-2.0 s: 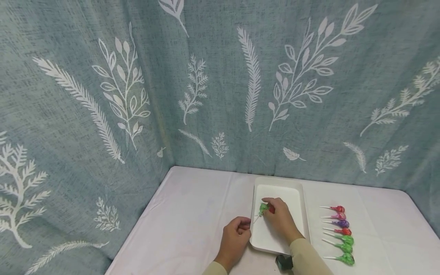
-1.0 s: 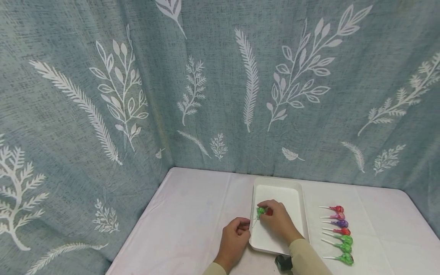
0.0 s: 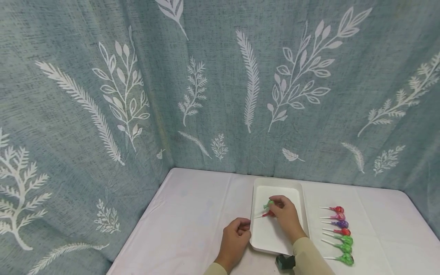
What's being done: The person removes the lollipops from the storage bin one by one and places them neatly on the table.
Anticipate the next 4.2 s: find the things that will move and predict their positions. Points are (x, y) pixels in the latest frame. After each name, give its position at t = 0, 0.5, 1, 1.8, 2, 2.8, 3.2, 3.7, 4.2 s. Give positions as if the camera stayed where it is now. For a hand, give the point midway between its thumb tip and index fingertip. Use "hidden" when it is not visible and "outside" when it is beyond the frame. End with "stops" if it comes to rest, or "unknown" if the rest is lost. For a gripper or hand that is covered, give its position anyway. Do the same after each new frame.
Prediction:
green lollipop: (268, 205) (270, 204) (271, 200) (277, 199) (278, 198) (286, 205) (292, 209) (303, 214) (312, 217)
right hand: (259, 199) (262, 199) (263, 196) (268, 196) (269, 195) (277, 201) (283, 204) (292, 210) (300, 213)

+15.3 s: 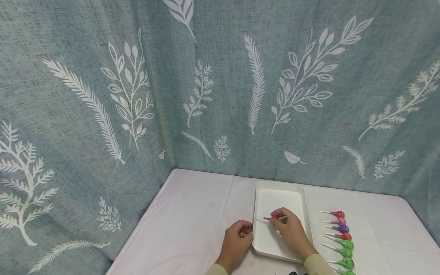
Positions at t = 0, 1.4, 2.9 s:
red lollipop: (272, 218) (285, 217) hidden
right hand: (261, 215) (274, 213) unknown

